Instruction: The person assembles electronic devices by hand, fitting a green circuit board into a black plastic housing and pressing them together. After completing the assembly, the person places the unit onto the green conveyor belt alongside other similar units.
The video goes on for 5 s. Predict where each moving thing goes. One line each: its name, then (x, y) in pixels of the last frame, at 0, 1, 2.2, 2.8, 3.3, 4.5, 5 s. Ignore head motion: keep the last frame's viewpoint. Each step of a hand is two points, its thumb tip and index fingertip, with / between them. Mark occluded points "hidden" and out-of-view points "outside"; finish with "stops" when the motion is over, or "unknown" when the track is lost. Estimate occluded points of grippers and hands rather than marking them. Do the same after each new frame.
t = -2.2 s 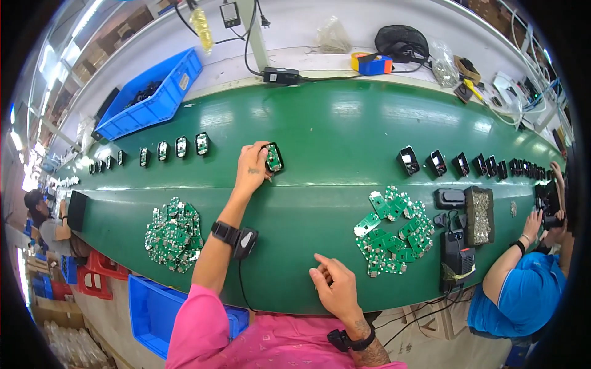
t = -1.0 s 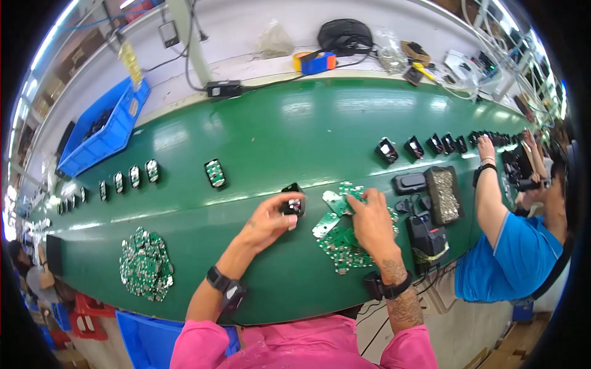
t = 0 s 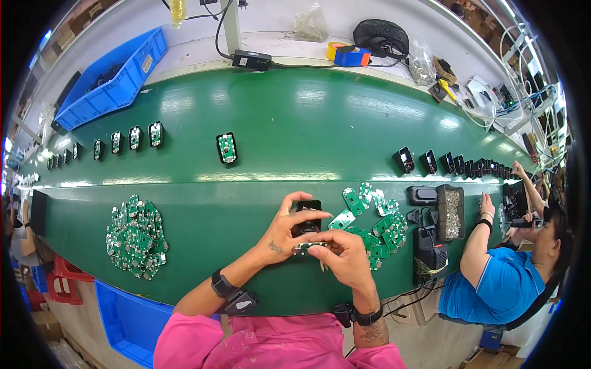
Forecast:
black plastic housing: (307, 217) (320, 223) (324, 223) (321, 222) stops
green circuit board: (310, 247) (320, 237) (317, 230) stops
left hand: (316, 236)/(326, 215) (310, 238)/(323, 232) (320, 236)/(324, 210) (317, 236)/(321, 209) (316, 236)/(321, 211) (318, 238)/(321, 213) (317, 236)/(317, 209)
right hand: (311, 251)/(312, 238) (333, 233)/(331, 227) (324, 238)/(324, 231) (329, 238)/(331, 238) stops

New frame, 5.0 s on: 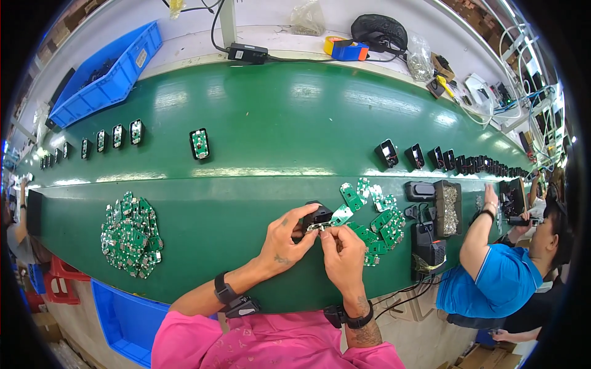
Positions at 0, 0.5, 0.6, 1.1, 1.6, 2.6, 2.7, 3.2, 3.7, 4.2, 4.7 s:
black plastic housing: (317, 216) (317, 219) (315, 219) (308, 219) (313, 214) (307, 220) (320, 221) (303, 218) (302, 220) (319, 224) (296, 201)
green circuit board: (318, 227) (318, 229) (317, 229) (311, 226) (309, 224) (307, 226) (322, 223) (304, 220) (302, 223) (297, 211) (292, 199)
left hand: (314, 233)/(315, 205) (315, 234)/(316, 208) (313, 234)/(317, 209) (301, 230)/(303, 206) (307, 234)/(307, 197) (292, 224)/(304, 201) (304, 226)/(316, 199) (293, 214)/(295, 202) (290, 218)/(290, 204) (306, 225)/(310, 214) (285, 194)/(290, 200)
right hand: (326, 233)/(327, 236) (326, 234)/(327, 238) (325, 234)/(326, 238) (311, 234)/(311, 233) (315, 227)/(317, 227) (309, 228)/(310, 233) (324, 224)/(324, 230) (303, 221)/(311, 199) (304, 223)/(309, 202) (314, 227)/(321, 208) (290, 241)/(309, 200)

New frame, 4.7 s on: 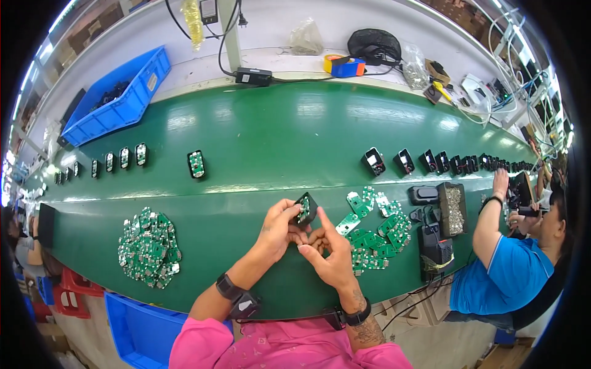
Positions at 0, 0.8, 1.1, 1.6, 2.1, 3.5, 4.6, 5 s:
black plastic housing: (306, 209) (239, 157) (220, 156) stops
black plastic housing: (374, 161) (374, 161) (374, 161) (348, 165) (306, 214) (313, 227) (260, 240) (253, 202)
green circuit board: (302, 208) (239, 157) (220, 156) stops
green circuit board: (357, 205) (357, 205) (358, 194) (344, 173) (340, 201) (339, 233) (267, 229) (257, 211)
left hand: (296, 205)/(301, 211) (235, 151)/(229, 141) (265, 181)/(257, 166) (323, 216)/(305, 181) (325, 235)/(317, 199) (326, 239)/(323, 209) (288, 250)/(291, 255) (276, 236)/(272, 208)
right hand: (302, 247)/(318, 209) (355, 209)/(367, 202) (354, 199)/(363, 196) (348, 177)/(354, 176) (345, 204)/(348, 205) (348, 242)/(347, 235) (304, 244)/(304, 237) (293, 242)/(286, 230)

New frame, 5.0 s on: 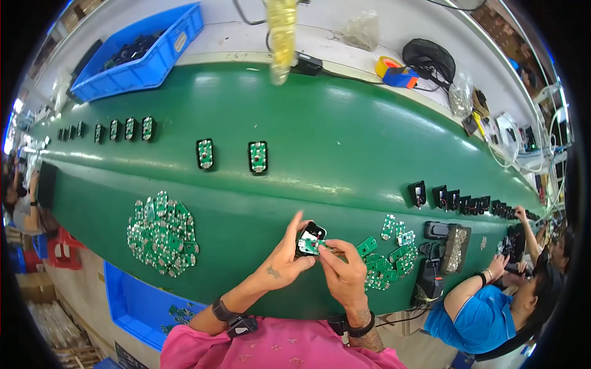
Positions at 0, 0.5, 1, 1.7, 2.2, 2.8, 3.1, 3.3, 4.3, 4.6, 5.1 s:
black plastic housing: (311, 237) (319, 241) (338, 244) (354, 252) (359, 252) (353, 251) (345, 244) (348, 254) (363, 246) (359, 252) (353, 253)
green circuit board: (310, 244) (319, 244) (341, 251) (363, 263) (362, 262) (360, 261) (349, 251) (351, 262) (363, 264) (359, 256) (353, 256)
left hand: (309, 251)/(309, 220) (318, 253)/(321, 223) (329, 255)/(334, 224) (338, 267)/(362, 242) (336, 264)/(355, 235) (335, 263)/(353, 238) (333, 258)/(332, 222) (337, 268)/(342, 233) (341, 254)/(356, 240) (343, 256)/(345, 239) (339, 248)/(343, 232)
right hand: (322, 258)/(320, 248) (333, 246)/(328, 239) (343, 258)/(342, 258) (354, 273)/(356, 272) (352, 268)/(350, 270) (349, 267)/(350, 267) (353, 256)/(355, 253) (354, 257)/(353, 255) (358, 262)/(360, 269) (353, 259)/(358, 262) (350, 253)/(355, 230)

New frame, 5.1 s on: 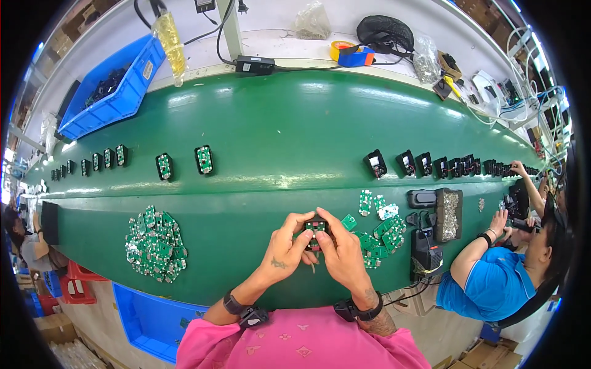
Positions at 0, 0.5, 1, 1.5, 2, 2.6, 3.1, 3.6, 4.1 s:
black plastic housing: (316, 232) (284, 203) (244, 157) stops
black plastic housing: (375, 164) (375, 164) (358, 169) (308, 238) (311, 240) (321, 255) (329, 245) (333, 236) (347, 235)
green circuit board: (315, 234) (284, 203) (244, 157) stops
green circuit board: (347, 223) (347, 223) (347, 223) (347, 223) (343, 230) (323, 240) (324, 242) (328, 239) (340, 244)
left hand: (308, 231)/(311, 215) (282, 201)/(287, 188) (282, 188)/(259, 155) (303, 264)/(314, 247) (308, 244)/(310, 250) (326, 249)/(330, 253) (322, 249)/(329, 222) (326, 249)/(329, 215) (327, 249)/(337, 219)
right hand: (320, 233)/(321, 210) (316, 214)/(324, 193) (353, 185)/(364, 178) (309, 259)/(320, 260) (348, 230)/(355, 220) (337, 253)/(337, 247) (338, 257)/(334, 251) (331, 247)/(332, 242) (342, 252)/(344, 252)

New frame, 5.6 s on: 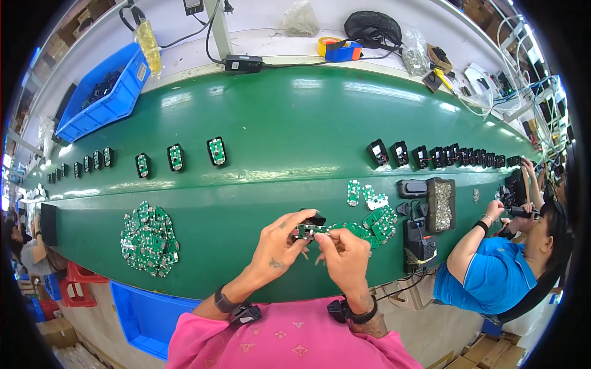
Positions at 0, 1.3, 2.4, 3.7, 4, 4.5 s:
black plastic housing: (311, 225) (316, 226) (316, 218) (250, 145) stops
black plastic housing: (378, 152) (378, 152) (378, 152) (304, 212) (302, 212) (301, 208)
green circuit board: (313, 232) (316, 228) hidden (250, 145) stops
green circuit board: (354, 192) (354, 192) (354, 192) (354, 192) (354, 186) (316, 224)
left hand: (306, 240)/(313, 211) (308, 225)/(311, 211) (304, 221)/(306, 207) (305, 235)/(312, 214) (312, 228)/(312, 226) (309, 232)/(313, 223)
right hand: (319, 237)/(323, 238) (320, 224)/(326, 222) (316, 219)/(319, 199) (357, 200)/(362, 179) (356, 187)/(362, 177) (326, 219)/(327, 224)

